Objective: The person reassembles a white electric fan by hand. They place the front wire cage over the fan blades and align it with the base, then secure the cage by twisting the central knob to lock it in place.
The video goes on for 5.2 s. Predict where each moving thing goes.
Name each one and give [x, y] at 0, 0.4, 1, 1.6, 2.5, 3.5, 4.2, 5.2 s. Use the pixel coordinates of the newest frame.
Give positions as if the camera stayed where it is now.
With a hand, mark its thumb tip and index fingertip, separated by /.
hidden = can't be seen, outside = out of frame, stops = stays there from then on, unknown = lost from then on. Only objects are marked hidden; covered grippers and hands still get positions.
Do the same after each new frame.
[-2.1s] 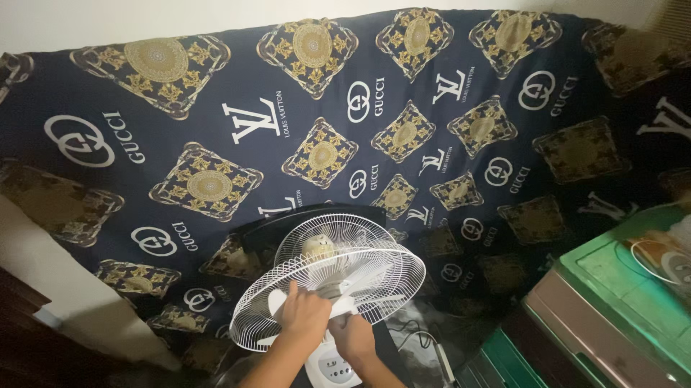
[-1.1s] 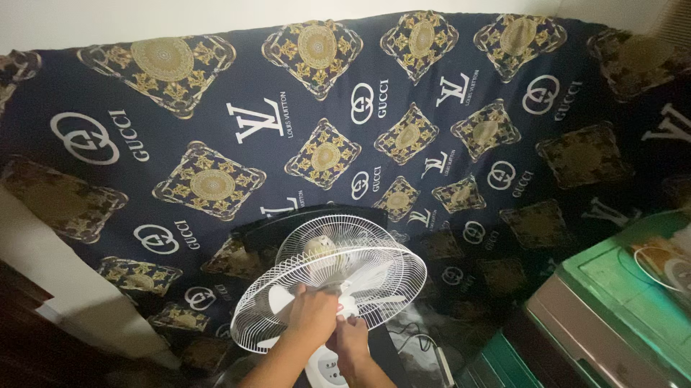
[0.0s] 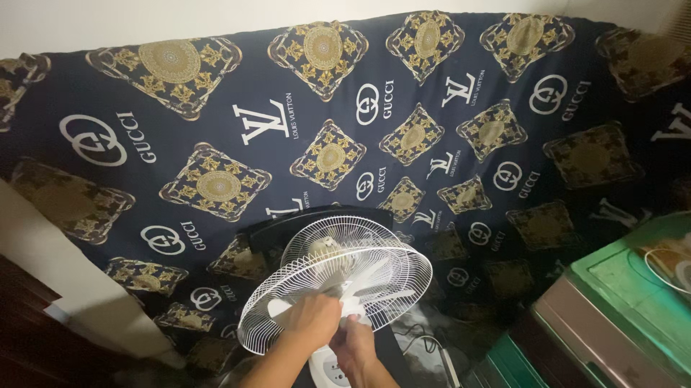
right hand: [352, 313]/[344, 310] [350, 316]/[348, 321] [339, 328]/[343, 336] [337, 330]/[353, 333] [337, 326]/[344, 338] [337, 326]/[341, 337] [335, 330]/[343, 340] [340, 326]/[345, 338]

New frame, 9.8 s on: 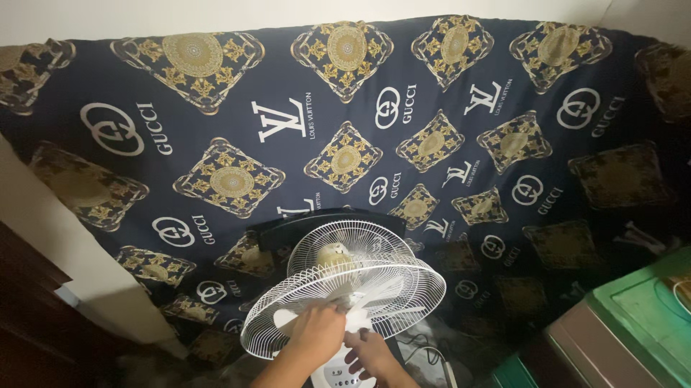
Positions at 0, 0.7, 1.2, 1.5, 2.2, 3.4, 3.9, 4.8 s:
right hand: [345, 336]/[349, 346] [343, 332]/[349, 350] [343, 330]/[346, 343] [345, 329]/[347, 340] [346, 333]/[354, 339] [345, 332]/[346, 345] [347, 330]/[347, 346] [351, 325]/[348, 329]

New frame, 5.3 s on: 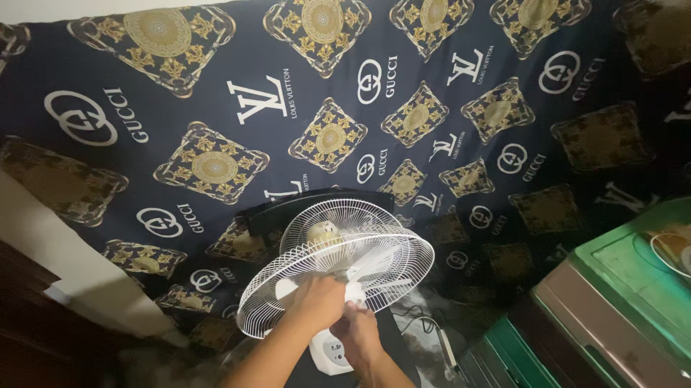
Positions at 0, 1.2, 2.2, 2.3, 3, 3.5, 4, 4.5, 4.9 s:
left hand: [337, 299]/[337, 294] [339, 302]/[333, 300] [330, 304]/[329, 303] [331, 302]/[329, 302] [346, 303]/[333, 292] [330, 303]/[328, 304] stops

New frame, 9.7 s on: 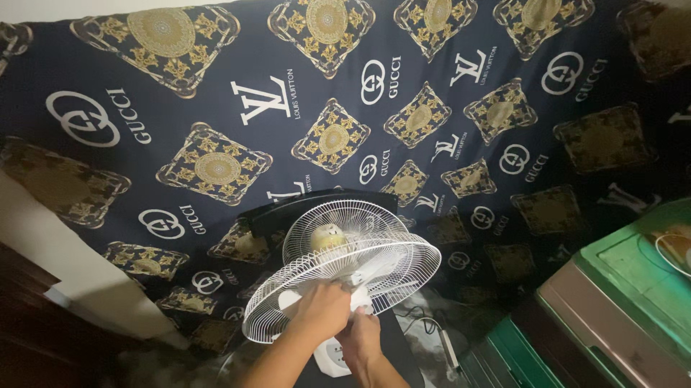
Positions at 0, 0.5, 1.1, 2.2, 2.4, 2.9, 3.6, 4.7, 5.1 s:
right hand: [362, 308]/[351, 308] [361, 308]/[356, 312] [362, 304]/[351, 312] [363, 301]/[347, 314] [359, 309]/[354, 316] [349, 314]/[347, 322] [342, 314]/[356, 324] [343, 314]/[350, 327] [352, 326]/[354, 328]

